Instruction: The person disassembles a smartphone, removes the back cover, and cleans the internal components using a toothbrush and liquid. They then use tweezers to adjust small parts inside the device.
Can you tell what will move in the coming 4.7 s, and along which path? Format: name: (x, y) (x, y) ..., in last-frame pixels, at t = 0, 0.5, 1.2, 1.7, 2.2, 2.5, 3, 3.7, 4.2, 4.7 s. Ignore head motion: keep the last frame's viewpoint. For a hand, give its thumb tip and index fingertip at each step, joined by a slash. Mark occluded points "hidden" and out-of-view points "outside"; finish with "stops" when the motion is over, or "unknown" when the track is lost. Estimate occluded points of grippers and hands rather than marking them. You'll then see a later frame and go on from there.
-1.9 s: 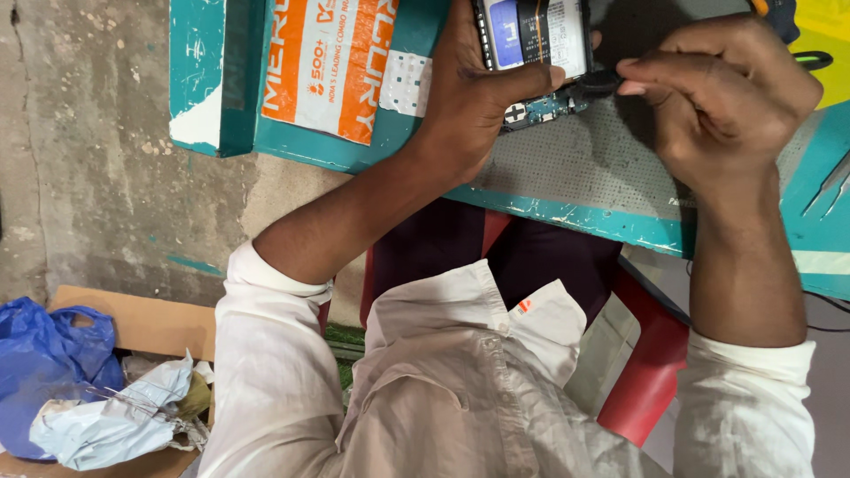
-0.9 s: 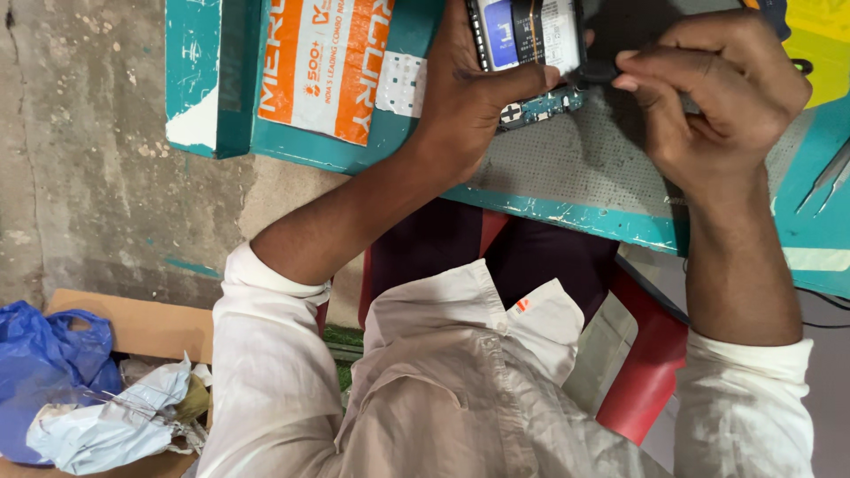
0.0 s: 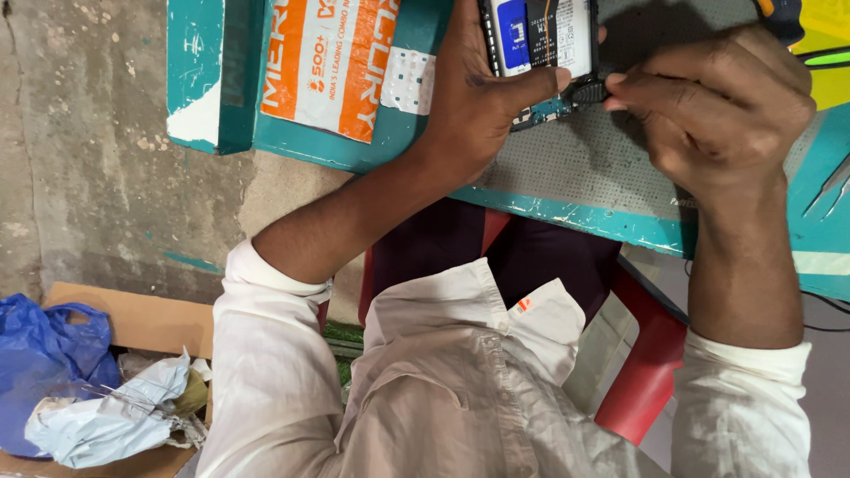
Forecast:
opened smartphone: (539, 40) (536, 41) (535, 43) (539, 43) (536, 41) (538, 39) (537, 40) (540, 34) (552, 39) (564, 38)
black and green toothbrush: (711, 76) (715, 75) (703, 76) (669, 85) (667, 81) (681, 73) (683, 70) (741, 69) (698, 73) (700, 75)
left hand: (564, 74)/outside (562, 71)/outside (560, 71)/(538, 0) (561, 74)/(544, 4) (557, 73)/(539, 1) (561, 69)/(542, 2) (560, 77)/outside (568, 70)/outside (575, 79)/outside (576, 93)/(546, 10)
right hand: (635, 85)/(622, 90) (645, 84)/(633, 90) (613, 89)/(608, 89) (589, 98)/(594, 88) (595, 97)/(596, 90) (617, 78)/(601, 81) (615, 84)/(609, 78) (656, 93)/(676, 64) (593, 116)/(623, 84) (584, 127)/(666, 74)

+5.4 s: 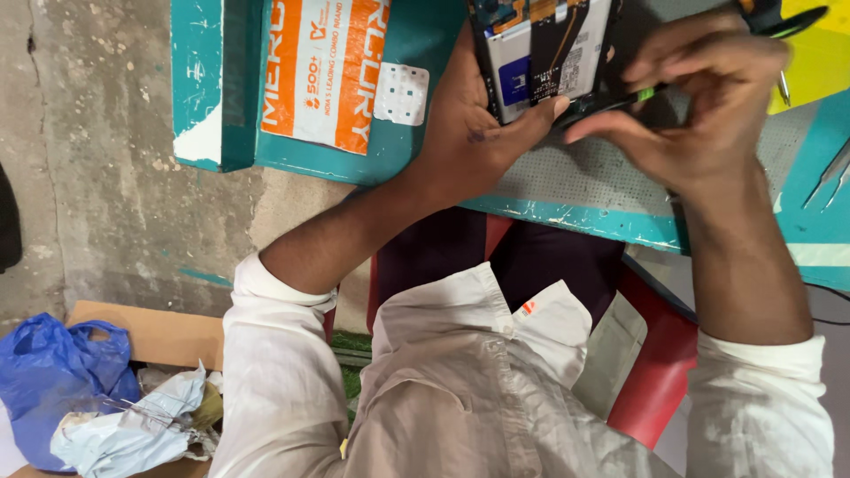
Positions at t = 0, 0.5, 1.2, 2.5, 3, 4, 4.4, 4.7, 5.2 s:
opened smartphone: (542, 48) (536, 49) (533, 48) (539, 53) (543, 47) (528, 32) (537, 34) stops
left hand: (559, 109)/(529, 33) (558, 103)/(517, 20) (557, 101)/(516, 20) (560, 103)/(524, 25) (559, 102)/(523, 19) (555, 98)/(520, 3) (562, 105)/(529, 7) stops
right hand: (573, 139)/(686, 60) (566, 139)/(653, 73) (578, 122)/(680, 54) (576, 135)/(641, 88) (576, 125)/(672, 62) (589, 137)/(678, 79) (572, 147)/(658, 100) (564, 147)/(647, 100) (572, 138)/(632, 87)

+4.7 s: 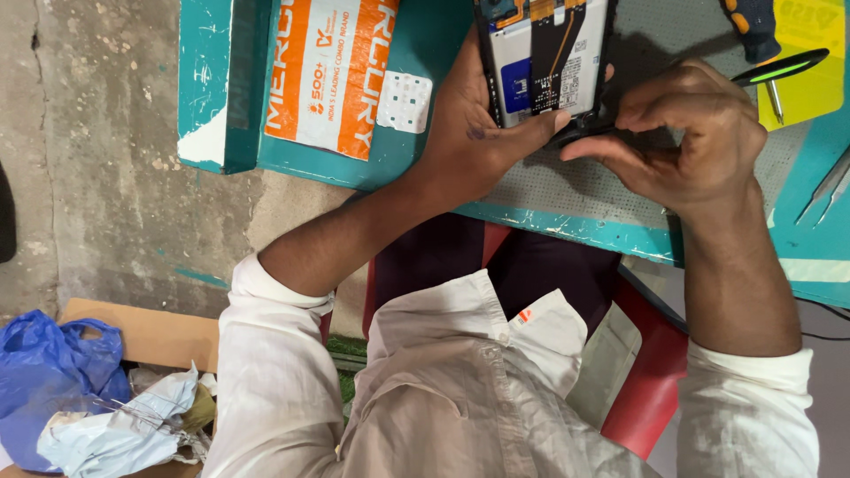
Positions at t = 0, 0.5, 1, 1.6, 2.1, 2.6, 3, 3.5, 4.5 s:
opened smartphone: (545, 50) (543, 53) (542, 57) (540, 58) (531, 62) (537, 64) (536, 64) (536, 65) (543, 68)
black and green toothbrush: (685, 102) (673, 103) (667, 108) (766, 77) (758, 78) (753, 79) (751, 81) (720, 99) (681, 107)
left hand: (561, 116)/(534, 21) (563, 113)/(539, 24) (561, 114)/(538, 33) (571, 121)/(543, 25) (568, 113)/(533, 26) (572, 121)/(539, 29) (567, 115)/(538, 27) (559, 114)/(536, 23) (566, 110)/(545, 43)
right hand: (564, 158)/(645, 115) (571, 149)/(630, 102) (569, 150)/(652, 93) (690, 92)/(754, 60) (682, 97)/(754, 61) (678, 97)/(746, 60) (671, 97)/(743, 62) (632, 136)/(678, 110) (568, 154)/(595, 126)

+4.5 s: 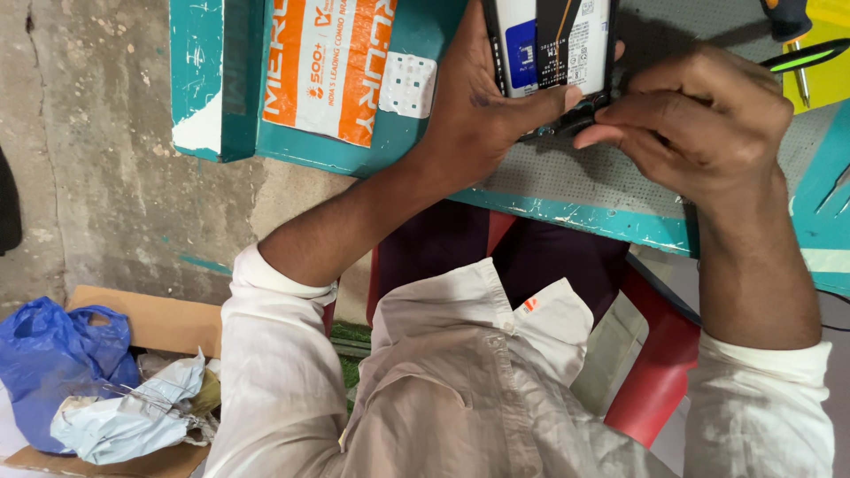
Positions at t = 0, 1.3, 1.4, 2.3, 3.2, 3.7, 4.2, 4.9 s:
opened smartphone: (551, 42) (551, 38) (554, 39) (553, 42) (537, 33) (540, 39) (531, 43) (539, 34)
black and green toothbrush: (701, 85) (706, 74) (702, 74) (701, 75) (706, 75) (713, 78) (712, 79) (744, 58)
left hand: (575, 89)/(553, 14) (576, 84)/(549, 4) (577, 86)/(553, 3) (578, 88)/(555, 8) (568, 92)/outside (571, 97)/outside (553, 118)/(542, 23) (560, 115)/(547, 1)
right hand: (577, 137)/(606, 107) (588, 124)/(617, 92) (578, 125)/(613, 95) (590, 127)/(619, 93) (611, 100)/(639, 82) (622, 112)/(664, 82) (615, 79)/(653, 62) (621, 63)/(659, 43)

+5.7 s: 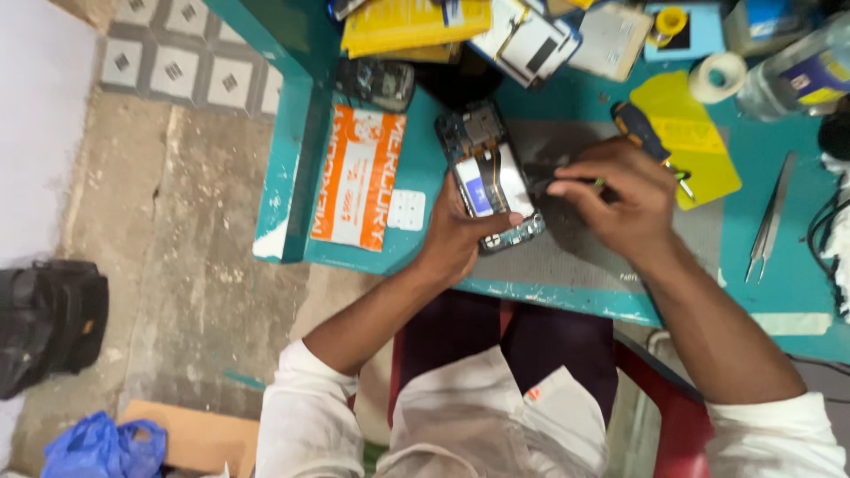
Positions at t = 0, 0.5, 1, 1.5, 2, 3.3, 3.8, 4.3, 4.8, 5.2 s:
black and green toothbrush: (611, 182) (607, 192) (585, 202) (587, 200) (594, 198) (589, 202) (593, 199) (607, 196) (591, 198) (583, 207)
right hand: (551, 182)/(568, 166) (554, 213)/(565, 199) (532, 222)/(540, 208) (533, 220)/(543, 201) (537, 225)/(552, 203) (533, 233)/(550, 204) (546, 231)/(568, 198) (562, 216)/(585, 199) (537, 223)/(556, 205) (538, 232)/(553, 213)

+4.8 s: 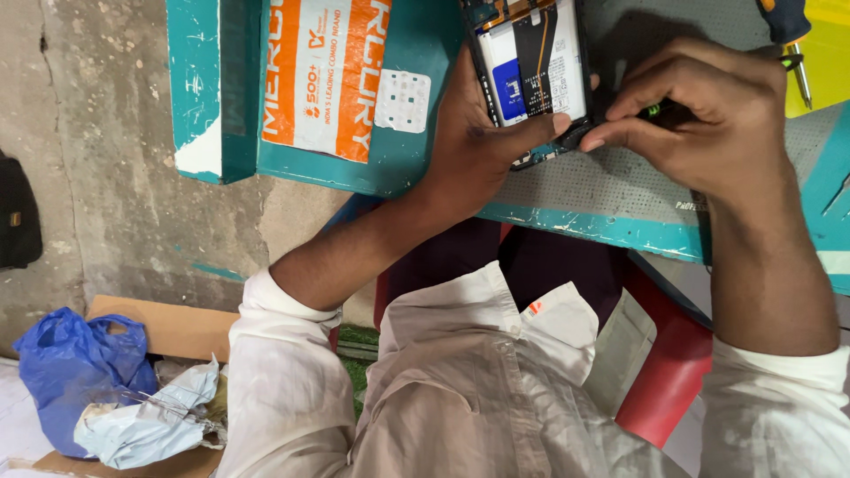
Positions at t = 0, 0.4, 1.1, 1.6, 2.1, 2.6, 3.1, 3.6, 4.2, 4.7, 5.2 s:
opened smartphone: (529, 56) (526, 58) (520, 58) (527, 61) (529, 68) (529, 71) stops
black and green toothbrush: (675, 101) (654, 112) (757, 62) (691, 127) (673, 125) (660, 130) (678, 128) (678, 129) (671, 133) (676, 133) (661, 133)
right hand: (579, 135)/(616, 110) (576, 145)/(606, 119) (663, 91)/(699, 53) (571, 171)/(580, 145) (570, 147)/(571, 139) (581, 148)/(567, 141) (577, 161)/(580, 140) (575, 169)/(574, 139) (572, 179)/(568, 142) (577, 160)/(577, 140) (581, 174)/(574, 143)

